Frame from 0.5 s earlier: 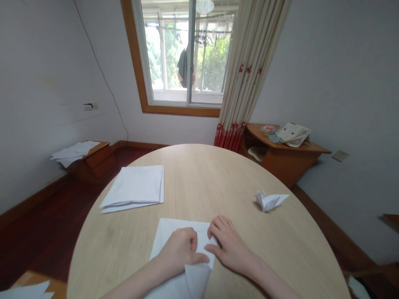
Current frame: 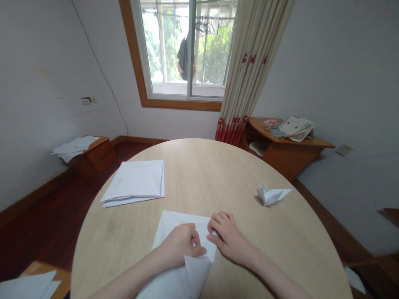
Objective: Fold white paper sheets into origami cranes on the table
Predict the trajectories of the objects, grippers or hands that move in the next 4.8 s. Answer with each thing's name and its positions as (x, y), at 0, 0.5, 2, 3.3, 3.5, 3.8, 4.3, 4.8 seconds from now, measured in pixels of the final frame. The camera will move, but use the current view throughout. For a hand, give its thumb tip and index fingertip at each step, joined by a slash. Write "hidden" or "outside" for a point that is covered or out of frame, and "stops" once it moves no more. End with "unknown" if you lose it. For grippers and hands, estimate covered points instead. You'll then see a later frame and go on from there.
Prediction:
left hand: (204, 252)/(198, 254) (202, 250)/(197, 248) (203, 252)/(203, 248) (203, 254)/(203, 248) (203, 253)/(203, 248) (204, 254)/(203, 248) (203, 254)/(208, 245) (204, 255)/(209, 245)
right hand: (209, 234)/(211, 235) (209, 233)/(211, 236) (219, 262)/(224, 273) (226, 220)/(234, 232) (224, 223)/(232, 236) (218, 241)/(229, 254) (221, 228)/(232, 239) (223, 221)/(232, 233)

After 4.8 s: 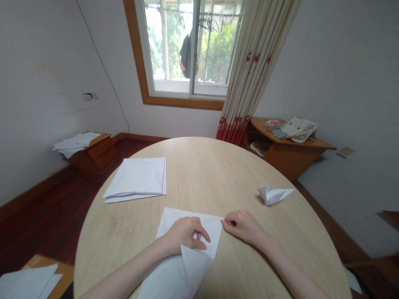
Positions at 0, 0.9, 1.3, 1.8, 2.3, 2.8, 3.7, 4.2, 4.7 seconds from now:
white square paper sheet: (183, 252) (182, 253) (181, 252) (180, 250) (181, 243) (184, 240) (200, 212) (202, 213) (205, 206)
left hand: (205, 252)/(210, 242) (205, 248)/(209, 240) (203, 245)/(202, 238) (199, 232)/(200, 234) (210, 261)/(201, 236) (209, 259)/(200, 236) (190, 218)/(188, 217) (187, 211)/(188, 213) (189, 215)/(195, 215)
right hand: (224, 220)/(233, 231) (224, 214)/(231, 226) (213, 229)/(213, 228) (214, 225)/(211, 227) (213, 224)/(212, 229) (218, 228)/(200, 221) (219, 235)/(208, 234) (214, 249)/(199, 241) (209, 248)/(199, 224)

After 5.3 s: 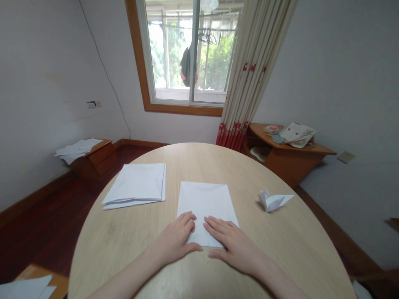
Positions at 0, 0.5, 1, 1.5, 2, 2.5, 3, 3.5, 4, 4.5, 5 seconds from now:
left hand: (201, 250)/(194, 236) (197, 234)/(194, 235) (191, 226)/(192, 227) (195, 231)/(193, 233) (198, 236)/(196, 238) (197, 232)/(197, 240) (193, 236)/(197, 236) (192, 251)/(198, 235) (204, 260)/(209, 237) (206, 263)/(211, 238) (207, 263)/(212, 240)
right hand: (208, 256)/(201, 224) (224, 242)/(208, 230) (227, 229)/(222, 235) (230, 212)/(239, 223) (225, 218)/(219, 202) (212, 229)/(207, 228) (208, 219)/(206, 221) (209, 222)/(207, 224) (212, 222)/(208, 223) (215, 223)/(208, 224) (216, 224)/(202, 213)

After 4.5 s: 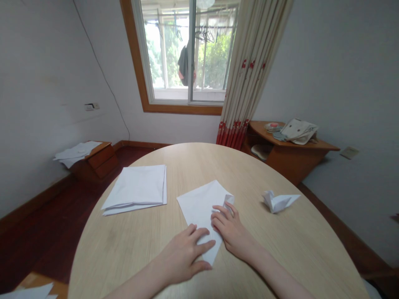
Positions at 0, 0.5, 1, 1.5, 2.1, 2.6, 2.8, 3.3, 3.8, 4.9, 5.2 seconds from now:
white square paper sheet: (206, 214) (204, 214) (200, 216) (200, 216) (195, 216) stops
left hand: (211, 271)/(216, 243) (212, 270)/(216, 246) (212, 272)/(217, 249) (211, 272)/(217, 248) (212, 258)/(214, 240) (206, 248)/(213, 236) stops
right hand: (219, 227)/(212, 228) (220, 228)/(205, 217) (219, 220)/(209, 204) (217, 218)/(211, 201) (221, 216)/(211, 200) (218, 216)/(221, 221) (218, 218)/(223, 225) (218, 221)/(221, 228) (218, 228)/(221, 235) (222, 252)/(226, 264) (224, 258)/(227, 269)

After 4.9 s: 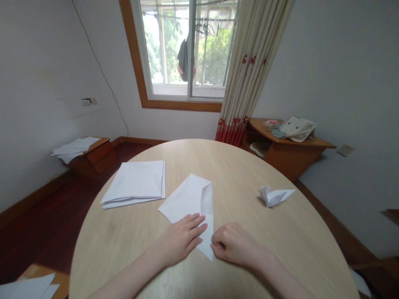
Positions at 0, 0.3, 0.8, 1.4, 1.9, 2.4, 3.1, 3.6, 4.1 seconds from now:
white square paper sheet: (191, 208) (191, 208) (191, 207) (191, 208) (193, 210) (193, 211) (198, 211) stops
left hand: (201, 240)/(209, 227) (201, 239)/(209, 227) (201, 239)/(208, 227) (199, 237)/(209, 227) (198, 236)/(206, 232) (202, 238)/(202, 234) (198, 238)/(202, 219) (207, 259)/(207, 225) (195, 243)/(208, 225)
right hand: (218, 243)/(222, 254) (220, 248)/(223, 259) (222, 258)/(224, 267) (220, 259)/(224, 267) (211, 226)/(209, 232) (209, 225)/(199, 221) (221, 219)/(208, 218) (227, 222)/(207, 215) (218, 229)/(208, 217)

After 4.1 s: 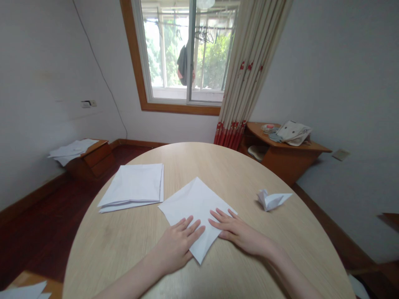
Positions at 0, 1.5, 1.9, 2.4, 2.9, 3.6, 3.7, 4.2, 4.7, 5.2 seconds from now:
white square paper sheet: (198, 214) (189, 250) (186, 252) (186, 255) (186, 258) (189, 264) (189, 264) (187, 264) (183, 263) (182, 265)
left hand: (194, 248)/(206, 229) (206, 236)/(201, 247) (205, 236)/(209, 263) (209, 245)/(206, 269) (214, 257)/(216, 267) (218, 259)/(201, 278) (220, 265)/(201, 274) (216, 243)/(222, 280) (212, 257)/(201, 248) (204, 266)/(202, 255)
right hand: (217, 232)/(206, 220) (206, 250)/(210, 249) (207, 250)/(212, 240) (214, 236)/(220, 233) (213, 237)/(219, 233) (212, 237)/(217, 234) (212, 237)/(217, 234) (212, 237)/(217, 235) (208, 245)/(214, 242) (209, 248)/(214, 243)

